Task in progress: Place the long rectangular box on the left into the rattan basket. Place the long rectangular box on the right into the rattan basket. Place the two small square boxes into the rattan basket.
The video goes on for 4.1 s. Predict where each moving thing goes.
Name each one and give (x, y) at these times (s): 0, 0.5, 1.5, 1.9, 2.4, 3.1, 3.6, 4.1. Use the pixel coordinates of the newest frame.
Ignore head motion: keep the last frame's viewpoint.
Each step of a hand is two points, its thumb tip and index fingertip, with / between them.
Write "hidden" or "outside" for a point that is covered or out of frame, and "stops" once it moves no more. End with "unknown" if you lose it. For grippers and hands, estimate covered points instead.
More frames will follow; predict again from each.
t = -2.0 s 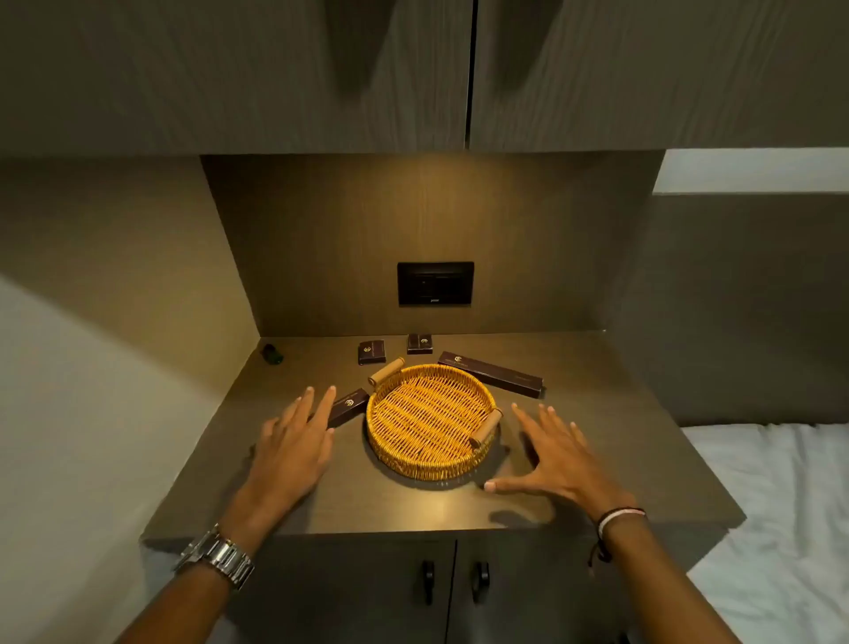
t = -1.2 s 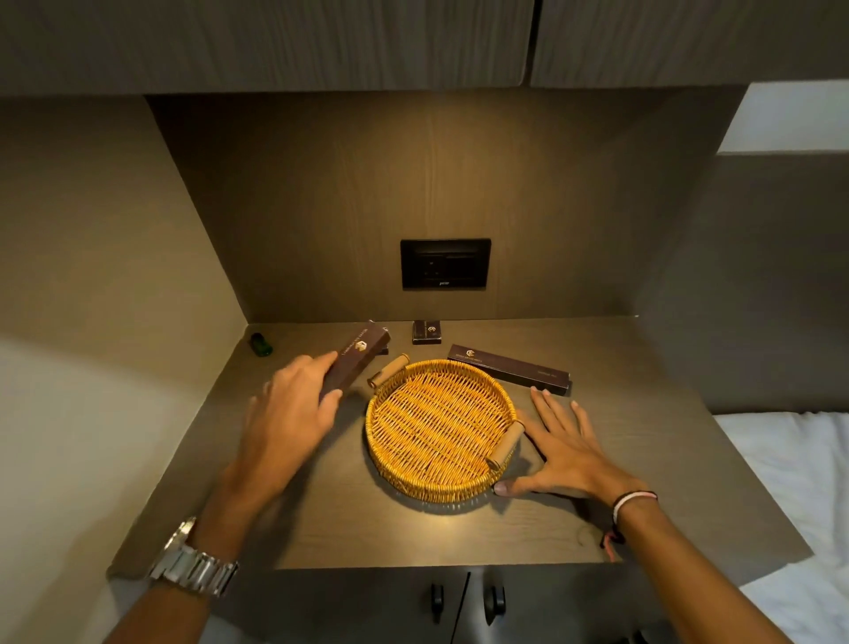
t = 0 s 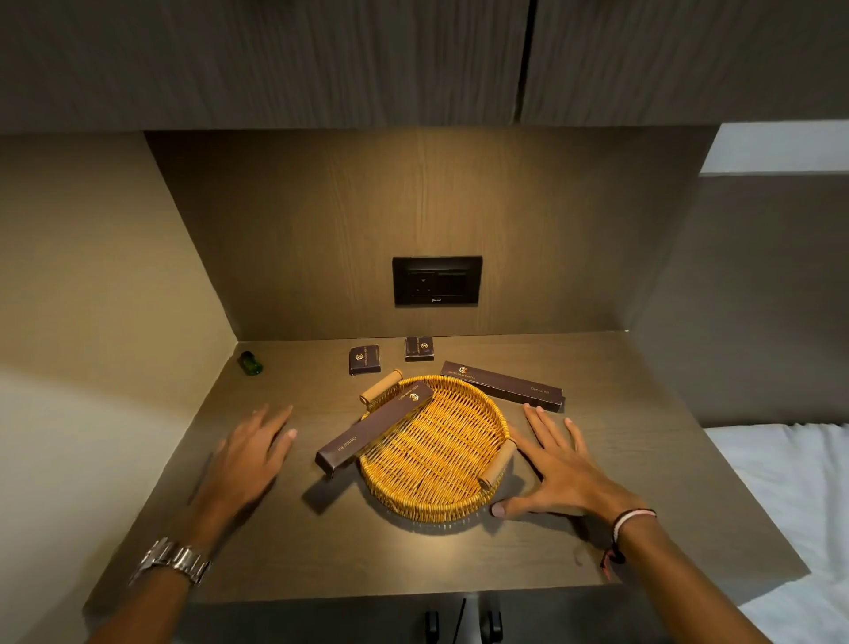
long brown rectangular box: (503, 385) (503, 385) (482, 392) (423, 460) (415, 478) (431, 488) stops
small square brown box: (419, 348) (419, 348) (419, 348) (419, 348) (419, 348) (415, 349) (424, 335) (464, 415)
right hand: (499, 510)/(505, 413) (510, 386)/(506, 364) (468, 391)/(474, 319) (444, 449)/(456, 418) (450, 478)/(422, 457) (418, 360)/(409, 342) (423, 354)/(409, 317) (474, 421)/(432, 392)

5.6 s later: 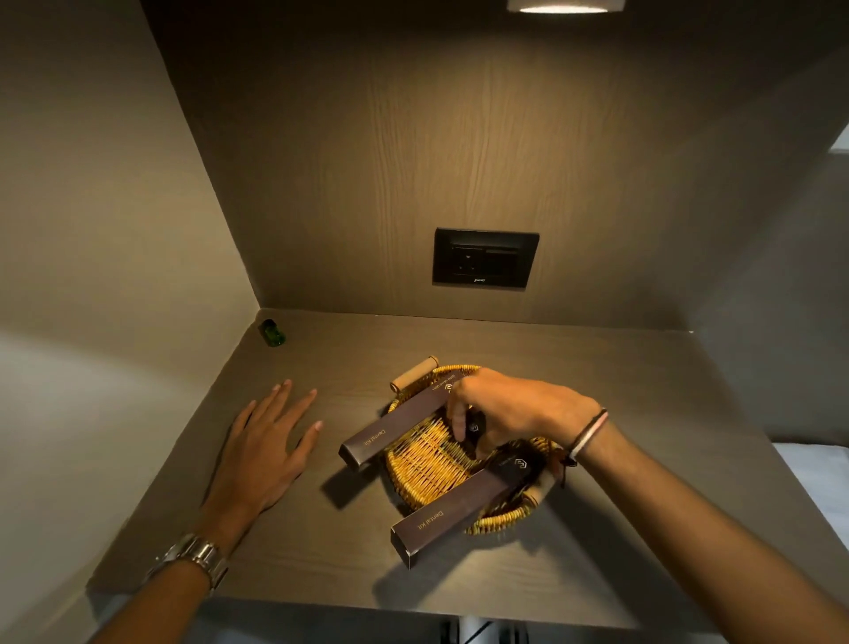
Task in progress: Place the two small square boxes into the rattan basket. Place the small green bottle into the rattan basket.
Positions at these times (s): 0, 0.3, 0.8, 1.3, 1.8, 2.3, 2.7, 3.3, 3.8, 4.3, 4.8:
small green bottle: (272, 332) (272, 332) (272, 332) (272, 332) (272, 332) (272, 332) (316, 365) (417, 441) (413, 462) stops
left hand: (316, 425)/(308, 386) (317, 425)/(309, 386) (316, 425)/(309, 386) (317, 423)/(309, 385) (315, 421)/(308, 383) (306, 371)/(290, 335) (278, 330)/(281, 333) (424, 448)/(433, 425) (423, 471)/(431, 447) (415, 410)/(421, 389) (420, 358)/(434, 344)
right hand: (481, 455)/(462, 440) (483, 425)/(480, 399) (488, 462)/(469, 410) (489, 437)/(466, 391) (441, 346)/(441, 329) (561, 391)/(577, 358) (550, 390)/(569, 358) (551, 390)/(569, 359) (552, 391)/(570, 360) (559, 391)/(571, 371) (557, 419)/(553, 407)

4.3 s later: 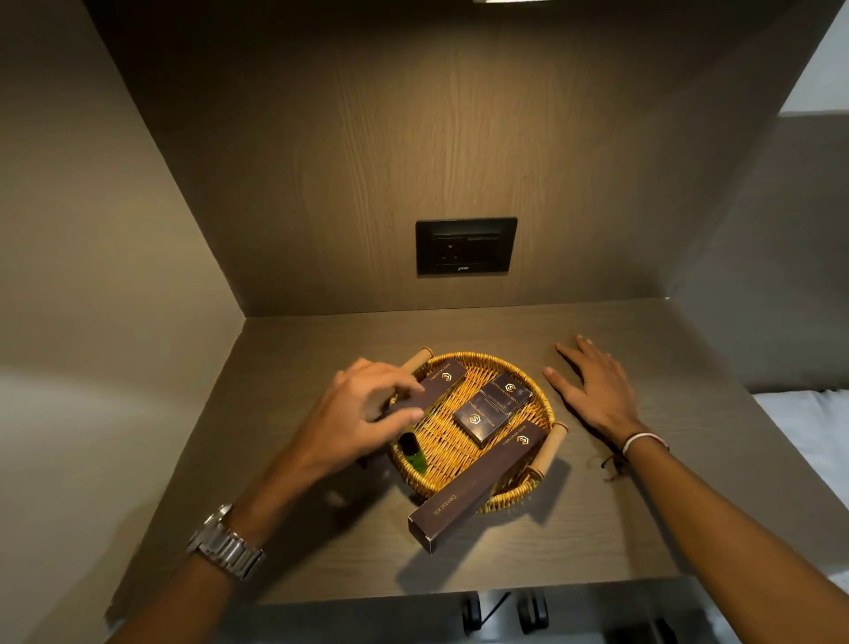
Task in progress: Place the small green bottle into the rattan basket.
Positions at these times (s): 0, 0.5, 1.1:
round rattan basket with handles: (472, 432) (467, 432) (452, 425)
left hand: (417, 401)/(420, 380) (414, 350)/(426, 335) (384, 366)/(396, 354)
right hand: (550, 367)/(559, 347) (552, 395)/(547, 383) (518, 373)/(517, 357)

